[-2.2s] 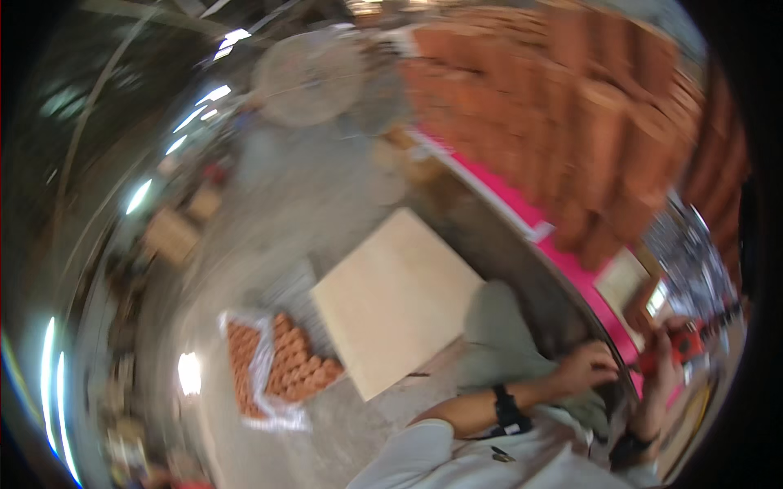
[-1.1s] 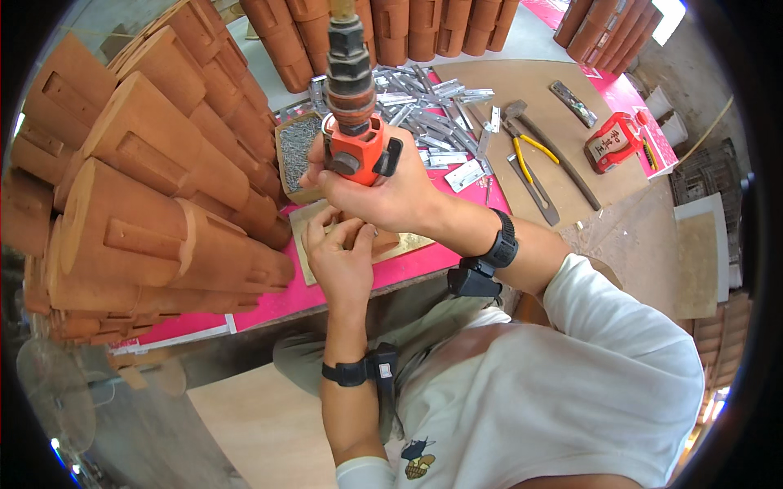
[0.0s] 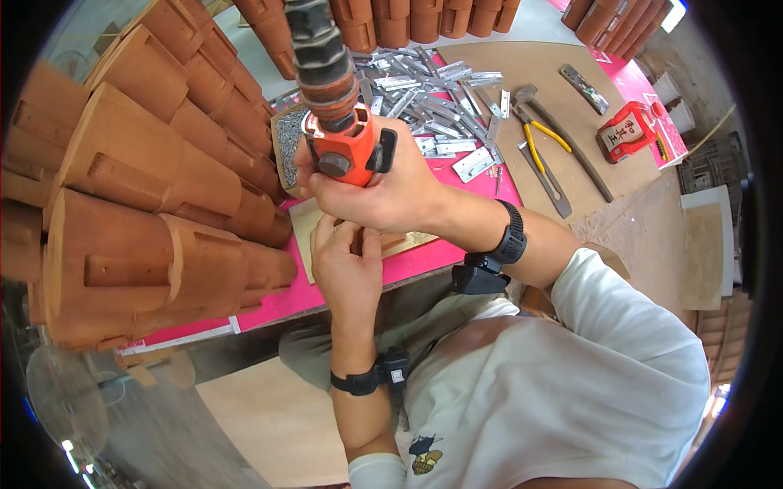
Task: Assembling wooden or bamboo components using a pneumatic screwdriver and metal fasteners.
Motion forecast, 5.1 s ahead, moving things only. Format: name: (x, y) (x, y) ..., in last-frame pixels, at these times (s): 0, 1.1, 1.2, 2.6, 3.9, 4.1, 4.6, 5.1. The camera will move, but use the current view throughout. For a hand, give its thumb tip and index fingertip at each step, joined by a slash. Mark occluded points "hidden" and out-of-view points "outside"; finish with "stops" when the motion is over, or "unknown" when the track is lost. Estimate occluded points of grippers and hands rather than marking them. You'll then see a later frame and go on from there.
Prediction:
orange pneumatic screwdriver: (343, 144) (352, 144) (351, 143) (353, 142) (400, 162) (389, 174) (393, 176) (396, 168)
left hand: (370, 229)/(364, 218) (402, 238)/(335, 205) (397, 240)/(333, 202) (401, 239)/(331, 196) (319, 164)/(308, 165) (320, 160)/(311, 160) (318, 156)/(308, 158) (327, 214)/(324, 201)
right hand: (319, 182)/(310, 163) (322, 186)/(319, 162) (322, 177)/(321, 157) (325, 172)/(314, 154) (379, 185)/(375, 159) (376, 198)/(371, 170) (380, 201)/(374, 169) (375, 191)/(372, 167)

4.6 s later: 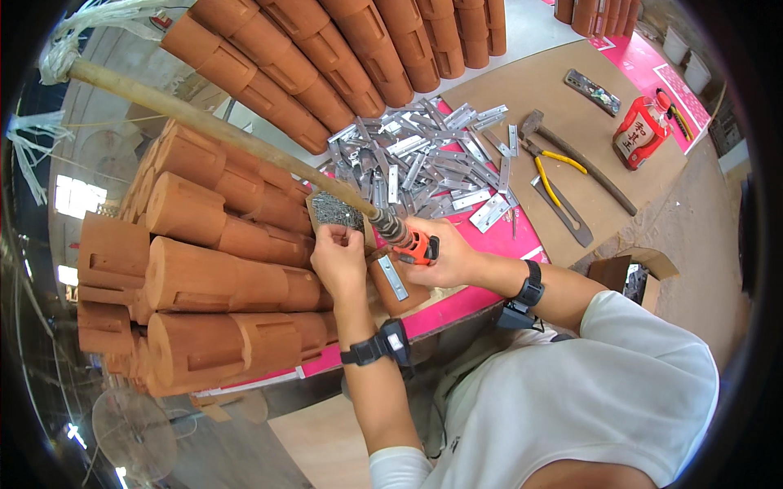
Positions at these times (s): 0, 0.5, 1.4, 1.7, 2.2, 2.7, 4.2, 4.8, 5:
orange pneumatic screwdriver: (414, 246) (414, 240) (356, 250) (362, 249) (354, 207) (353, 212) (440, 216) (450, 227) (455, 220)
small screw: hidden (375, 283) (404, 297) (407, 293) hidden hidden hidden hidden hidden
left hand: (353, 230)/(345, 233) (363, 285)/(360, 273) (404, 305)/(401, 298) (410, 298)/(405, 297) (396, 266)/(387, 260) (396, 265)/(390, 258) (427, 296)/(403, 243) (400, 311)/(369, 261) (417, 258)/(401, 233)
right hand: (405, 269)/(396, 243) (399, 263)/(393, 243) (327, 289)/(323, 279) (335, 291)/(333, 274) (338, 239)/(330, 220) (339, 243)/(330, 228) (426, 238)/(421, 221) (437, 248)/(431, 228) (441, 244)/(434, 226)

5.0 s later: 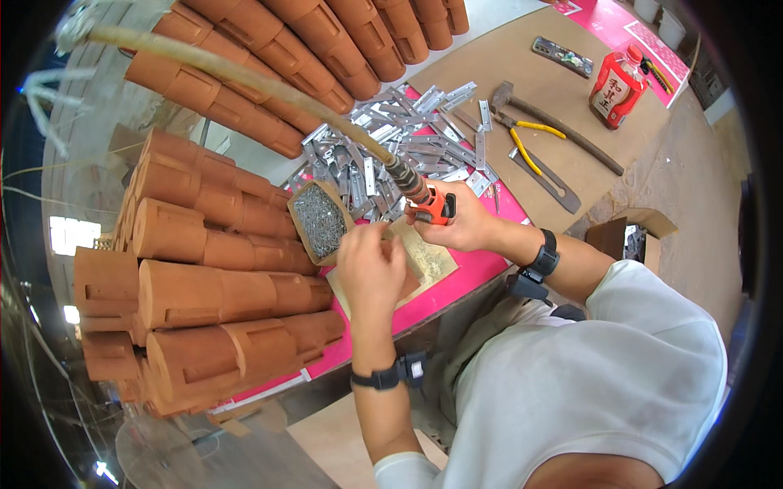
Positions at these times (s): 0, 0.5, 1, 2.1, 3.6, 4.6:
orange pneumatic screwdriver: (431, 204) (427, 210) (427, 213) (428, 213) (426, 214) (418, 220)
silver metal bracket: hidden (365, 184) (361, 242) (384, 270) stops
left hand: (400, 248)/(380, 225) (377, 215)/(369, 205) (366, 265)/(361, 253) (380, 260)/(370, 247) (368, 254)/(366, 245) (313, 418)/(299, 415)
right hand: (420, 231)/(410, 213) (420, 234)/(412, 214) (422, 238)/(412, 220) (419, 239)/(409, 221) (421, 240)/(408, 222) (414, 249)/(403, 230)

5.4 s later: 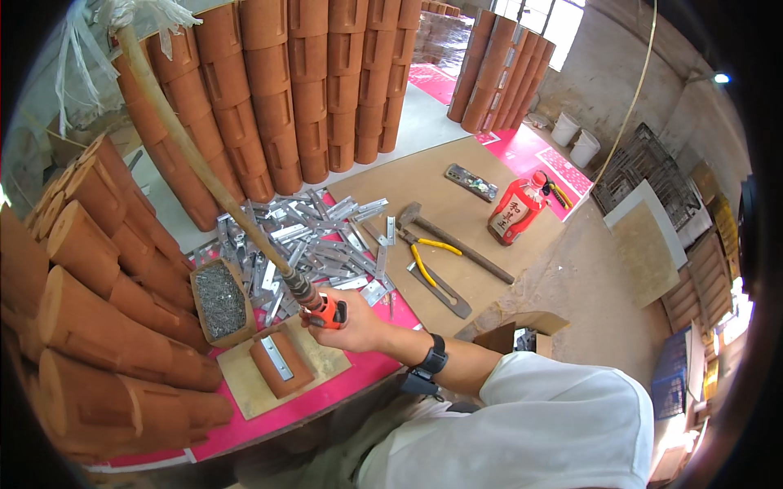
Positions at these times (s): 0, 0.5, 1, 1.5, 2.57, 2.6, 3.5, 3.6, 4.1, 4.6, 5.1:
orange pneumatic screwdriver: (324, 312) (333, 310) (333, 311) (333, 306) (264, 285) (263, 285) (259, 287) (256, 286) (250, 282) (254, 288) (246, 304)
left hand: (274, 470)/(233, 469) (238, 310)/(229, 296) (235, 314)/(230, 313) (234, 312)/(227, 314) (292, 375)/(286, 367) (292, 375)/(287, 368) (294, 367)/(285, 366) (286, 358)/(276, 355) (279, 348)/(271, 344) (287, 368)/(254, 341) (265, 360)/(246, 334)
right hand: (314, 334)/(305, 315) (320, 332)/(312, 315) (320, 331)/(314, 315) (321, 329)/(314, 312) (238, 328)/(228, 312) (237, 328)/(227, 312) (239, 333)/(224, 307) (236, 322)/(222, 302) (232, 315)/(220, 289) (232, 314)/(222, 299) (229, 336)/(219, 312)

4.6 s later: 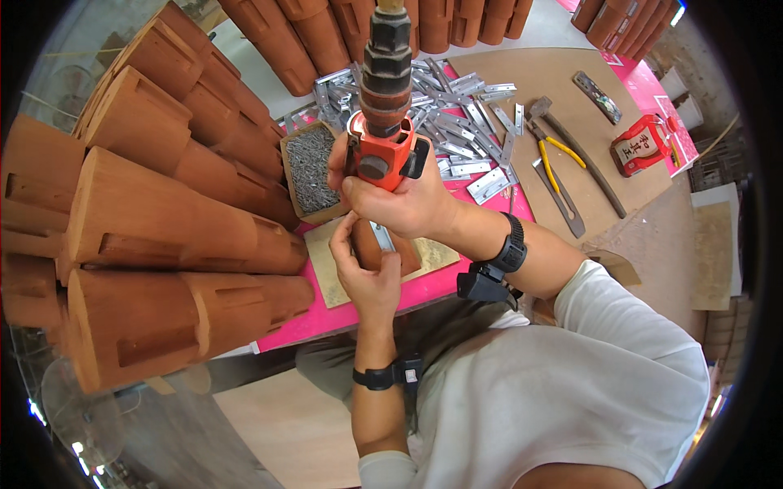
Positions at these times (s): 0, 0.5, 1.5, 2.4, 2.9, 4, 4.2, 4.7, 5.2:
orange pneumatic screwdriver: (382, 152) (367, 171) (441, 180) (407, 155) (412, 176) (393, 178) (393, 176) (401, 170) (399, 182)
silver metal bracket: (383, 237) (390, 245) (390, 245) hidden hidden hidden hidden (381, 240) (392, 254)
left hand: (385, 251)/(353, 217) (364, 241)/(345, 208) (326, 183)/(317, 187) (388, 281)/(387, 273) (399, 282)/(393, 277) (389, 251)/(381, 243) (396, 256)/(387, 247) (395, 259)/(388, 250) (430, 264)/(359, 227)
right hand: (347, 183)/(336, 162) (339, 210)/(329, 179) (421, 210)/(414, 184) (355, 215)/(347, 198) (364, 242)/(356, 225) (362, 218)/(346, 191) (361, 218)/(345, 194) (364, 216)/(349, 200) (359, 223)/(343, 197)

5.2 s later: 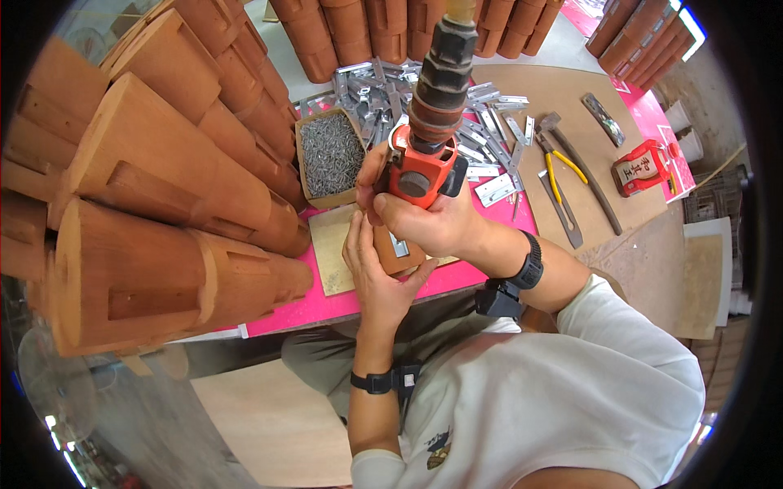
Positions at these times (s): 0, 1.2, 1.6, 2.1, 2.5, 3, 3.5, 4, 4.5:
orange pneumatic screwdriver: (422, 167) (440, 181) (432, 186) (432, 186) stops
brown slotted wooden cylinder: (398, 244) (414, 233) (408, 230) (421, 231) stops
silver metal bracket: hidden hidden hidden hidden hidden hidden (376, 191) (373, 203) (385, 237)
left hand: (432, 259)/(367, 215) (394, 264)/(373, 192) (378, 266)/(357, 201) (335, 173)/(326, 169) (349, 156)/(341, 152) (388, 171)/(385, 158) (382, 171)/(367, 164) (376, 182)/(364, 174) (381, 211)/(374, 203)
right hand: (378, 204)/(366, 176) (418, 204)/(420, 180) (413, 208)/(410, 183) (415, 208)/(413, 181) (418, 203)/(416, 175) (421, 208)/(417, 181) (412, 203)/(413, 178) stops

